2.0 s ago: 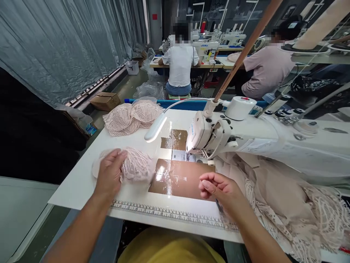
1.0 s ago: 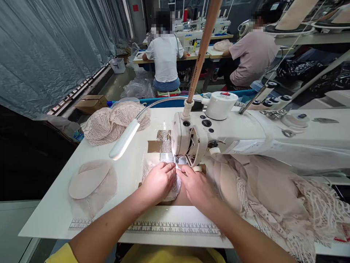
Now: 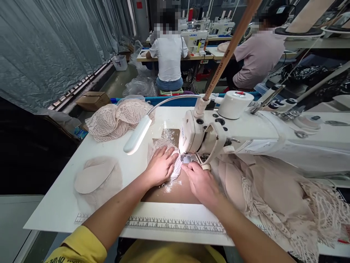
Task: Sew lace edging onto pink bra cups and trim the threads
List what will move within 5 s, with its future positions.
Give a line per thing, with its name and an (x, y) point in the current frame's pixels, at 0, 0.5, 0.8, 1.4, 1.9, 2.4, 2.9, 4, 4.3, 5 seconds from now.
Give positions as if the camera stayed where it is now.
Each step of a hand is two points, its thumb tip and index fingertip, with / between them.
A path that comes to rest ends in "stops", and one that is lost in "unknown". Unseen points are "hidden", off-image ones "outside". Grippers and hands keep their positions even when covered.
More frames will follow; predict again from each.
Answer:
pink lace bra cup: (166, 159) (167, 213) (168, 213) (168, 204) (173, 196) (167, 185) (162, 179) stops
left hand: (172, 164)/(178, 155) (164, 182)/(171, 173) (169, 186)/(169, 186) (168, 177)/(171, 176) (178, 179)/(181, 167) (172, 172)/(182, 162) (178, 183)/(180, 182) (174, 185)/(182, 183) (174, 185)/(183, 183) (172, 183)/(182, 176)
right hand: (193, 175)/(182, 168) (186, 185)/(177, 183) (187, 187)/(179, 186) (191, 184)/(185, 188) (194, 178)/(185, 174) (192, 175)/(183, 171) (197, 176)/(187, 175) (199, 196)/(186, 189) (203, 194)/(188, 189) (201, 191)/(187, 187)

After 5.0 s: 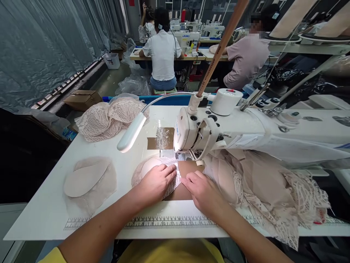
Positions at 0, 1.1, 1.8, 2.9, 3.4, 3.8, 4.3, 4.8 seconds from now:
pink lace bra cup: (156, 175) (154, 150) (164, 177) (161, 168) (160, 160) (160, 157) stops
left hand: (168, 181)/(177, 173) (170, 160)/(177, 158) (167, 167)/(166, 167) (167, 167)/(177, 163) (171, 166)/(177, 162) (171, 164)/(175, 158) (170, 170)/(178, 166) (174, 169)/(177, 165)
right hand: (195, 186)/(182, 183) (188, 169)/(177, 161) (189, 166)/(180, 163) (185, 169)/(176, 162) (184, 169)/(175, 163) (185, 167)/(175, 161) (186, 170)/(176, 166) (187, 170)/(177, 163)

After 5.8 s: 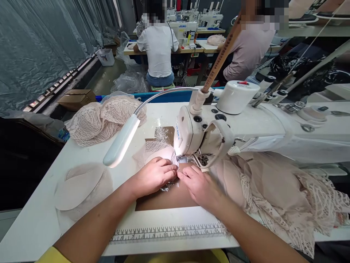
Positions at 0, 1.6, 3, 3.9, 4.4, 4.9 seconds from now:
pink lace bra cup: (157, 158) (156, 157) (149, 144) (139, 146) stops
pink lace bra cup: (82, 190) (82, 190) (82, 190) (89, 206) (173, 198) (174, 195)
left hand: (171, 176)/(177, 174) (170, 173)/(172, 174) (168, 163)/(168, 152) (83, 197)/(83, 196) (165, 175)/(173, 170) (173, 171)/(177, 169)

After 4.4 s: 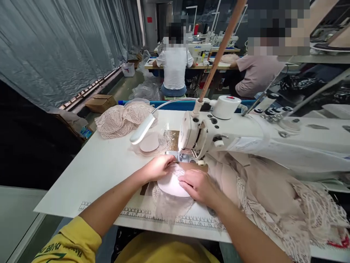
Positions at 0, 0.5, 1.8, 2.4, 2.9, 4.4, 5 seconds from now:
pink lace bra cup: (173, 188) (174, 186) (165, 173) (164, 172) (164, 170) (166, 160) (165, 157)
left hand: (168, 168)/(176, 165) (176, 165)/(179, 164) (177, 177)/(180, 169) (175, 172)/(180, 166) (176, 171)/(183, 167) (174, 164)/(180, 157) (173, 168)/(180, 166)
right hand: (182, 182)/(180, 185) (187, 174)/(182, 173) (192, 168)/(184, 167) (191, 171)/(181, 166) (192, 167)/(184, 164) (188, 168)/(179, 163) (191, 172)/(180, 166)

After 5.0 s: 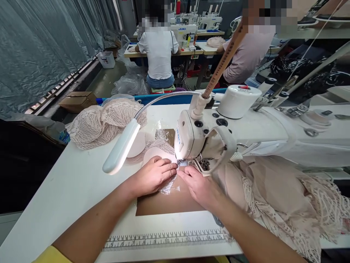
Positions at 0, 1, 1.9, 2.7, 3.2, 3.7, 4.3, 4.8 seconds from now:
pink lace bra cup: (160, 165) (160, 164) (158, 161) (158, 157) (156, 163) (158, 174) (157, 170) (161, 170)
left hand: (171, 177)/(179, 173) (176, 178)/(179, 166) (175, 178)/(180, 169) (171, 170)/(179, 166) (172, 175)/(174, 167) (178, 182)/(182, 174) (176, 178)/(180, 169) (177, 179)/(179, 173)
right hand: (191, 178)/(178, 172) (191, 178)/(178, 172) (191, 183)/(180, 181) (191, 176)/(179, 168) (192, 172)/(183, 169) (192, 175)/(182, 172) (192, 180)/(181, 174) (192, 185)/(183, 187)

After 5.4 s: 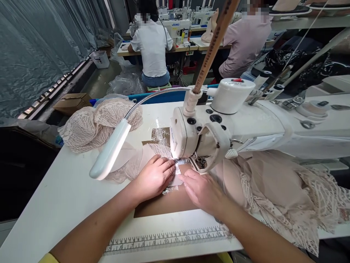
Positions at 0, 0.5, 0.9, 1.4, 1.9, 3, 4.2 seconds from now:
pink lace bra cup: (156, 165) (153, 160) (145, 156) (140, 158) (154, 197) (150, 228) (162, 227)
dark metal thread snips: (218, 218) (218, 218) (218, 218) (202, 192) (201, 201) (162, 199) (175, 197)
left hand: (173, 174)/(177, 167) (165, 166)/(172, 160) (167, 166)/(168, 155) (155, 167)/(160, 161) (153, 187)/(153, 165) (157, 200)/(161, 200) (143, 198)/(154, 181)
right hand: (189, 182)/(180, 180) (184, 176)/(173, 168) (184, 177)/(175, 169) (213, 203)/(199, 193) (208, 200)/(202, 192) (165, 198)/(158, 188) (169, 198)/(172, 196)

